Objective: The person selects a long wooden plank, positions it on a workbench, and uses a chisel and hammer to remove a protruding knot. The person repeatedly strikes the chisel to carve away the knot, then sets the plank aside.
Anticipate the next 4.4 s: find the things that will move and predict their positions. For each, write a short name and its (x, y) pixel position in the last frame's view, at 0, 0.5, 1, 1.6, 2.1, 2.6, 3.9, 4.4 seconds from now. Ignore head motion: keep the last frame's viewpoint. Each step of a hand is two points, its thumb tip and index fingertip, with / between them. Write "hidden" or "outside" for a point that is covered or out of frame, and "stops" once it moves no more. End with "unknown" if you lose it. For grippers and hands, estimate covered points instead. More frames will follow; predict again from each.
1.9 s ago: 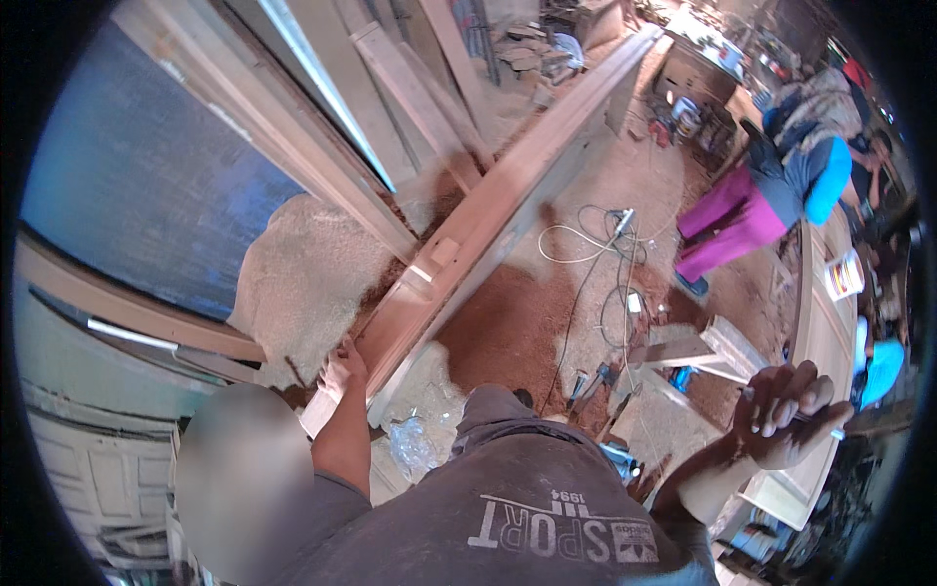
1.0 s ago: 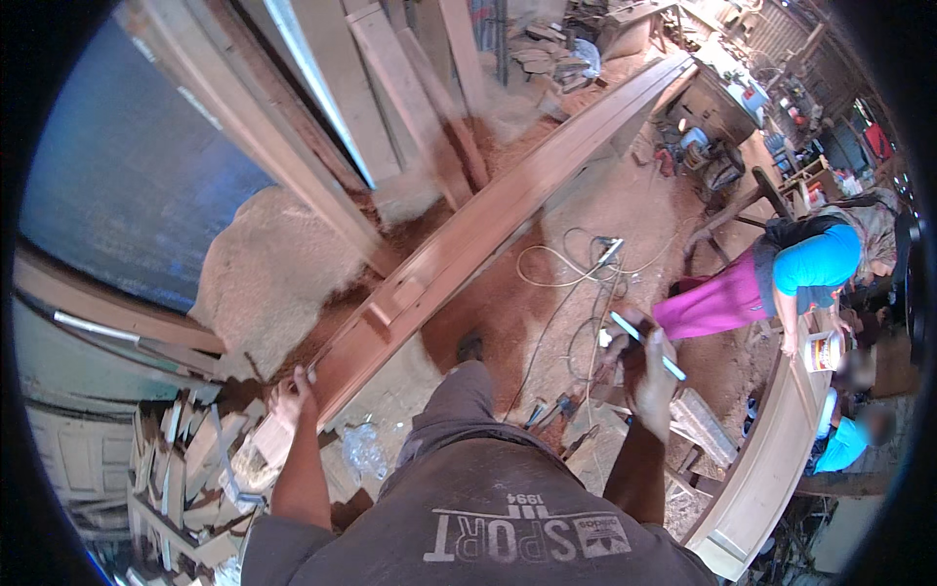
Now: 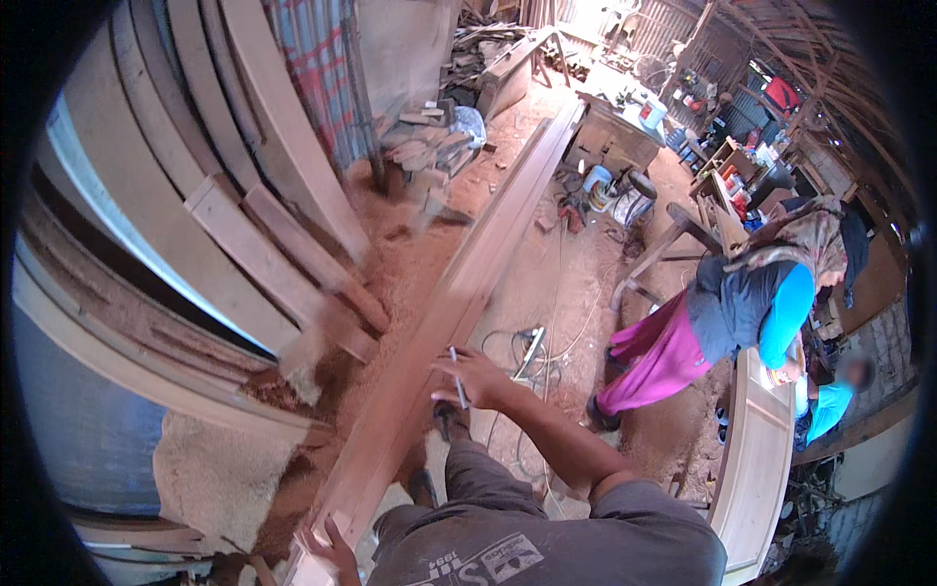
long wooden plank with notches and square patches: (432, 337) (432, 330) (406, 419) (389, 431) (404, 420) (395, 425) stops
light blue pencil: (458, 378) (443, 331) (448, 349) (430, 356) (457, 272) (463, 271) hidden hidden
left hand: (330, 520)/(312, 518) (349, 503)/(361, 508) (361, 507)/(381, 503) (341, 491)/(377, 489) (345, 480)/(374, 483) (346, 482)/(374, 479) (348, 489)/(375, 479) (351, 488)/(387, 476)
right hand: (439, 396)/(435, 362) (455, 351)/(416, 319) (475, 374)/(413, 344) (452, 381)/(397, 357) (469, 304)/(439, 276) (467, 296)/(445, 281) (475, 284)/(457, 267) (472, 283)/(457, 269)

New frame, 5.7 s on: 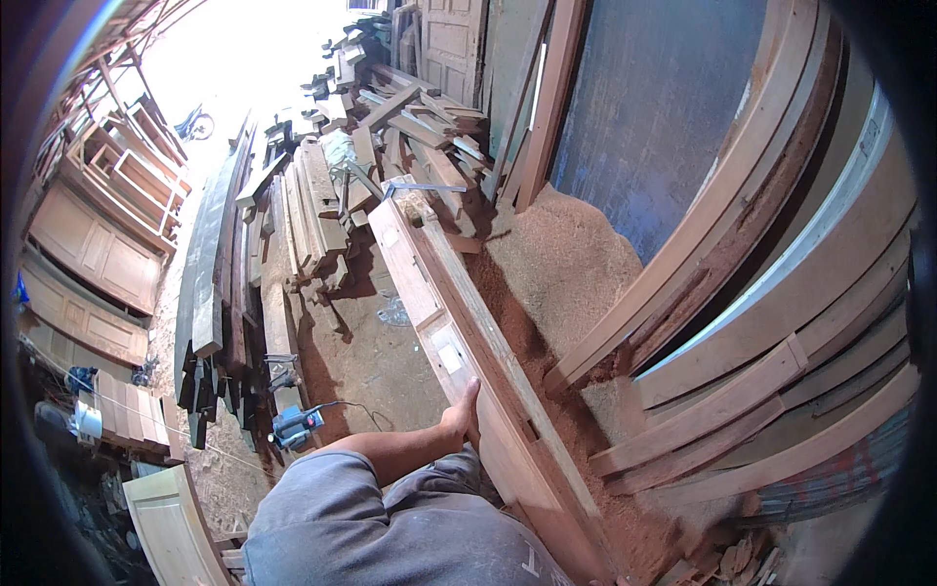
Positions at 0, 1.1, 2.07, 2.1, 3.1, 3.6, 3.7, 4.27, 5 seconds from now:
long wooden plank with notches and square patches: (505, 447) (641, 535) (584, 211) (610, 232) outside (744, 24) stops
long wooden plank with dark knots: (739, 183) (739, 183) (739, 183) (739, 183) (739, 183) (739, 183) (739, 183) (739, 183) (840, 69)
light blue pencil: hidden outside (591, 288) (625, 342) (646, 238) (623, 470) (631, 464) (684, 423) (755, 348)
left hand: (473, 381)/(478, 416) (459, 344)/(542, 350) (394, 60)/(476, 69) (389, 45)/(472, 57) outside/(675, 15) (718, 42)/(725, 75) (726, 53)/(730, 87) (781, 164)/(761, 132) (754, 200)/(751, 199)
right hand: (604, 569)/(616, 562) outside (522, 285)/(638, 275) (540, 308)/(657, 298) (629, 194)/(656, 203) (632, 437)/(637, 429) (605, 504)/(613, 499) (593, 551)/(591, 549) (767, 301)/(788, 307)

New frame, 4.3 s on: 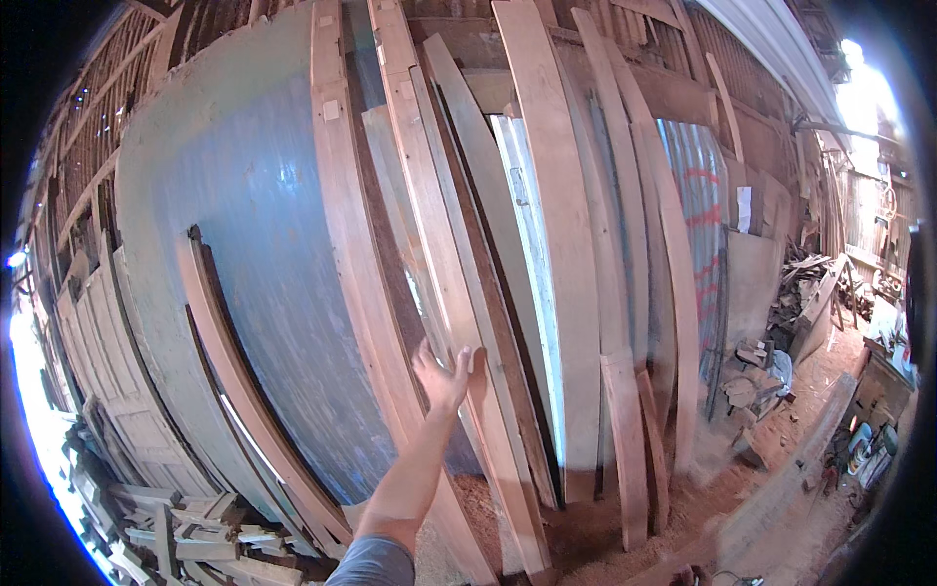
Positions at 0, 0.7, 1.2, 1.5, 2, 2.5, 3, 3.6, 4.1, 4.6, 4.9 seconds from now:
long wooden plank with dark knots: (439, 256) (451, 225) (471, 196) (640, 212) (758, 296) (791, 414) (764, 486) (666, 584) outside outside outside
light blue pencil: (613, 526) (589, 471) (611, 486) (711, 456) (791, 387) hidden hidden hidden hidden hidden hidden
left hand: (463, 349)/(428, 341) (484, 412)/(476, 405) (560, 504)/(542, 489) (652, 477)/(616, 460) (706, 477)/(672, 472) (650, 576)/(640, 545) (688, 584)/(680, 567) (708, 573)/(701, 554) outside/(699, 571) outside/(694, 552) outside/(688, 559)
right hand: (687, 572)/(685, 572) (565, 454)/(573, 430) (591, 466)/(583, 448) (697, 423)/(680, 438) (804, 343)/(760, 340) (793, 457)/(766, 441) (781, 492)/(750, 490) (798, 472)/(810, 463) (803, 472)/(813, 469) (777, 477)/(790, 466) (767, 481)/(779, 468)

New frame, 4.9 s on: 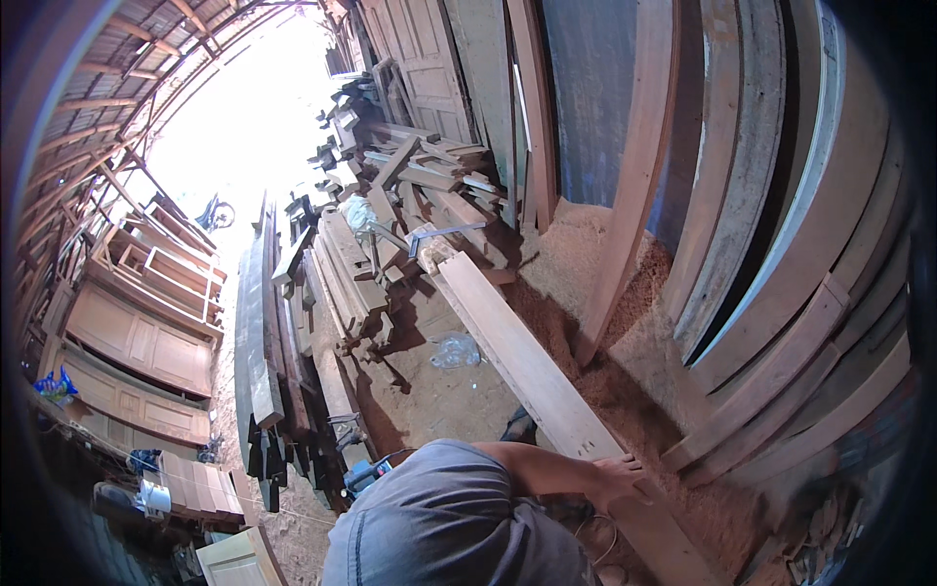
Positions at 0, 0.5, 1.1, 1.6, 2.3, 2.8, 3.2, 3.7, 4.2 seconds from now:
long wooden plank with dark knots: (600, 461) (609, 467) (575, 431) (575, 431) (575, 431) (575, 431) (704, 585) outside (718, 571)
left hand: (602, 517)/(650, 504) (637, 497)/(658, 475) (451, 269)/(455, 268) (432, 247)/(424, 245) (655, 492)/(672, 482) outside outside unknown
right hand: (728, 571)/(738, 584) (677, 525)/(704, 508) (523, 354)/(545, 320) (560, 526)/(579, 532) (502, 578)/(500, 578) outside outside unknown

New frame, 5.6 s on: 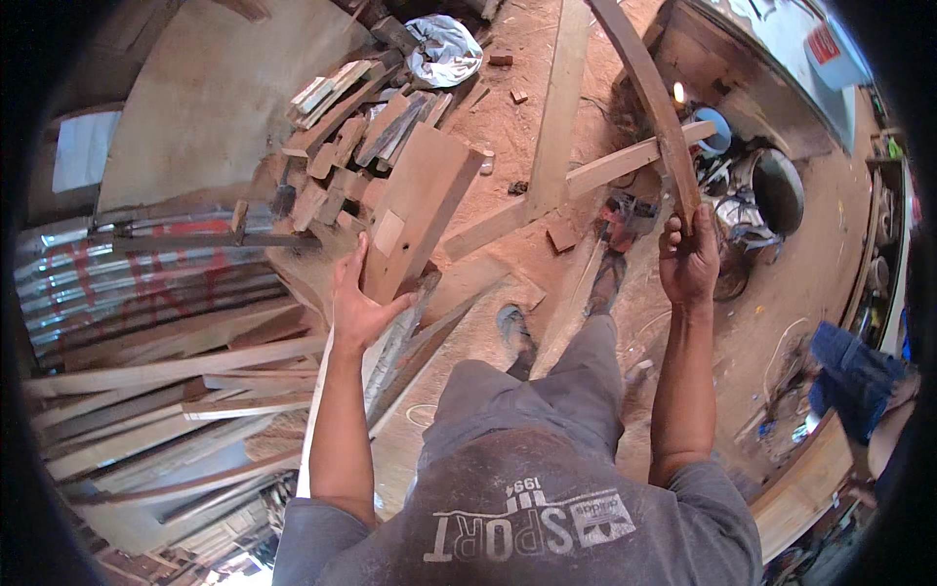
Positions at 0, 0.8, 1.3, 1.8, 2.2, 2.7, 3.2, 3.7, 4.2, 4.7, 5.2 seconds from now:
long wooden plank with dark knots: (348, 315) (311, 307) (323, 322) (324, 321) (348, 333) (349, 362) (355, 383) (338, 419) (332, 434) (330, 444) (325, 455)
large wooden triangular square: (608, 132) (628, 241) (617, 235) (643, 199) (697, 81) outside outside hidden hidden hidden hidden
left hand: (413, 303)/(361, 234) (360, 292)/(354, 248) (366, 297)/(348, 238) (366, 296)/(349, 238) (399, 316)/(349, 244) (410, 322)/(357, 262) (434, 294)/(377, 235) (368, 395)/(315, 370) (303, 426)/(323, 453) (323, 432)/(343, 456) (319, 428)/(338, 455)
right hand: (706, 211)/(688, 202) (685, 307)/(665, 296) (680, 296)/(659, 293) (687, 265)/(668, 257) (747, 172)/(730, 169) (739, 31)/(735, 27) (609, 49)/(585, 53) (461, 95)/(491, 87) (459, 69)/(481, 77) (481, 83)/(469, 89) (473, 79)/(463, 80)

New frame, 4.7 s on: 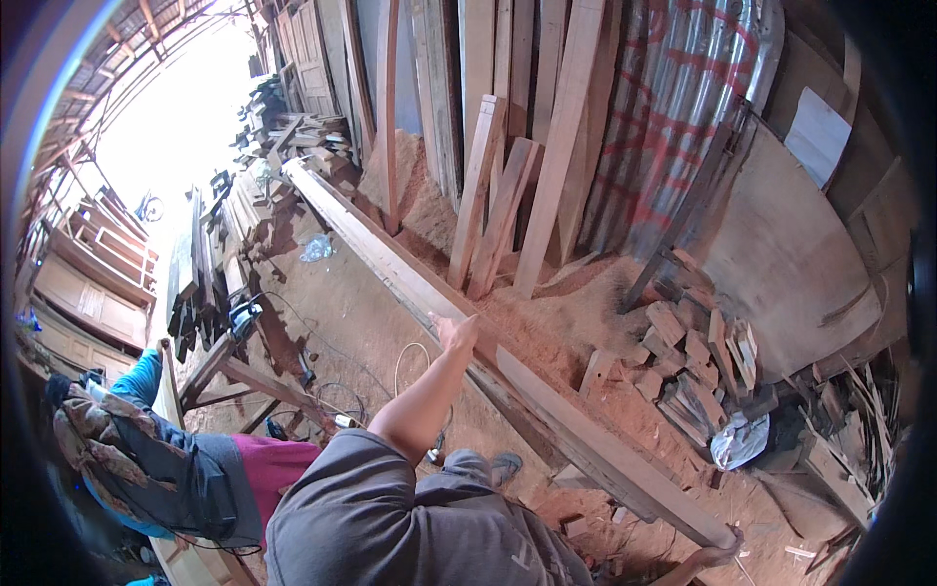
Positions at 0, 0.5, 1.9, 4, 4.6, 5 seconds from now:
long wooden plank with dark knots: (468, 325) (463, 321) (315, 180) stops
hammer with wooden handle: hidden hidden hidden (297, 358) (300, 357) (291, 330)
left hand: (479, 314)/(434, 315) (492, 318)/(443, 318) (403, 504)/(398, 509) (321, 348)/(322, 355) (330, 357)/(331, 357) (328, 343)/(333, 351)
right hand: (740, 543)/(737, 528) (744, 542)/(744, 529) (557, 490)/(564, 502) (323, 318)/(331, 318) (303, 353)/(305, 347) (305, 326)/(316, 325)

